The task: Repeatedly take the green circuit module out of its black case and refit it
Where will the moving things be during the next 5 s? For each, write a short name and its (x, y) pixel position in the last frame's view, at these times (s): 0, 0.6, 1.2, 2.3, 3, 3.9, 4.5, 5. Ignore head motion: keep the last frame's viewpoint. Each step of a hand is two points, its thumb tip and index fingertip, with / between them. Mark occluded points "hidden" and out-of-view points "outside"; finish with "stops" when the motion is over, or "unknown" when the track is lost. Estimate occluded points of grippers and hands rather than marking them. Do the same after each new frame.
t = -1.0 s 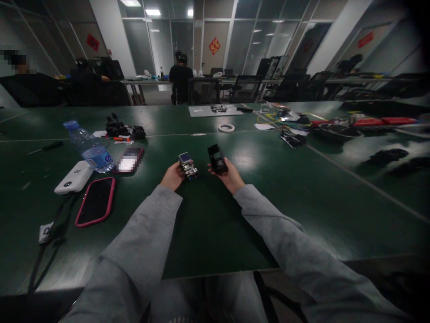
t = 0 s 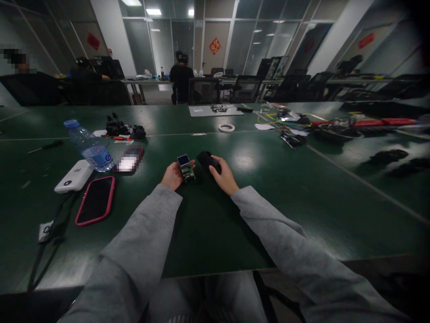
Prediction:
right hand: (210, 167)/(211, 157) (210, 168)/(212, 157) (189, 187)/(185, 171) (189, 188)/(184, 171) (190, 186)/(186, 170) (197, 178)/(193, 164) (196, 179)/(191, 168) (195, 180)/(190, 168)

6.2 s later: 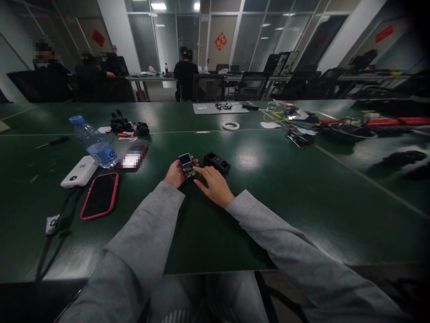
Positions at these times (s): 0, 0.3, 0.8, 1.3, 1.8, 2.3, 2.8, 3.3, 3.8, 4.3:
green circuit module with small screen: (187, 166) (190, 167) (191, 168) (190, 167) (192, 168) (191, 167) (198, 165) (205, 158) stops
left hand: (183, 159)/(193, 157) (185, 160)/(194, 158) (186, 161)/(196, 158) (186, 161)/(195, 158) (187, 161)/(195, 158) (185, 161)/(193, 158) (191, 160)/(196, 155) (191, 155)/(195, 144) (191, 156)/(194, 145) (192, 157)/(199, 156)
right hand: (195, 181)/(194, 169) (195, 183)/(195, 172) (197, 183)/(197, 175) (196, 181)/(196, 174) (199, 178)/(198, 175) (199, 175)/(199, 172) (197, 180)/(202, 164) (213, 170)/(222, 154) (212, 170)/(221, 155) (212, 166)/(212, 154)

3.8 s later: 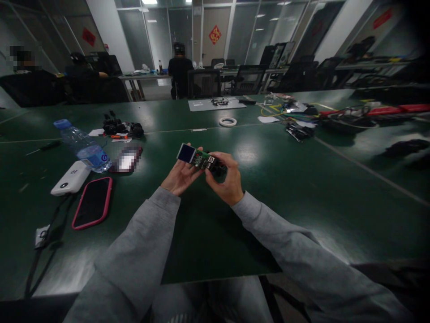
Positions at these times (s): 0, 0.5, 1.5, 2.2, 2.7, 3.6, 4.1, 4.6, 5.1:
green circuit module with small screen: (200, 160) (199, 158) (199, 163) (194, 165) (186, 169) (184, 167) stops
black plastic case: (218, 170) (218, 170) (218, 170) (218, 170) (218, 170) (207, 165) (213, 163) (217, 175) (216, 178)
left hand: (185, 157)/(188, 145) (187, 158)/(194, 156) (194, 163)/(189, 160) (173, 155)/(191, 161) (173, 157)/(192, 161) (171, 158)/(187, 158) stops
right hand: (208, 172)/(216, 155) (208, 167)/(207, 154) (210, 167)/(204, 165) (204, 170)/(200, 162) (194, 182)/(189, 168) (215, 163)/(213, 158) (224, 157)/(223, 158) (227, 161)/(222, 167) (231, 153)/(219, 171)

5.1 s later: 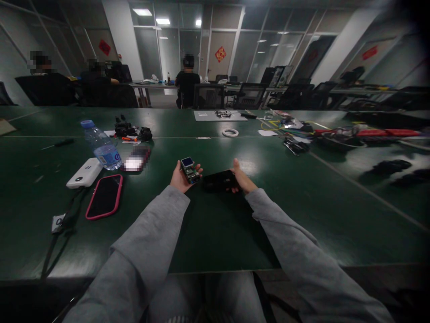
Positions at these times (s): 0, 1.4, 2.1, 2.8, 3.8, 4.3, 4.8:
green circuit module with small screen: (190, 170) (191, 169) (193, 166) (223, 163) (338, 167) (293, 167) (196, 167)
black plastic case: (220, 181) hidden (327, 180) (327, 180) (327, 180) (292, 175) (196, 171)
left hand: (180, 161)/(194, 162) (179, 160)/(194, 162) (179, 157)/(194, 158) (185, 154)/(203, 157) (189, 158)/(202, 161) (189, 158)/(200, 162) (196, 163)/(200, 166)

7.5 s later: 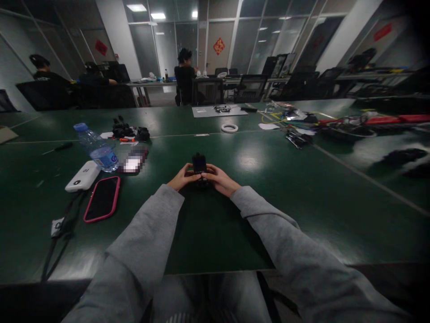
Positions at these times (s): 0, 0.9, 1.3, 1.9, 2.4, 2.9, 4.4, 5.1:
left hand: (200, 175)/(198, 166) (200, 175)/(196, 167) (201, 177)/(198, 165) (200, 178)/(196, 165) (200, 174)/(197, 165) (194, 166)/(191, 160) (197, 172)/(190, 159) (196, 170)/(192, 162)

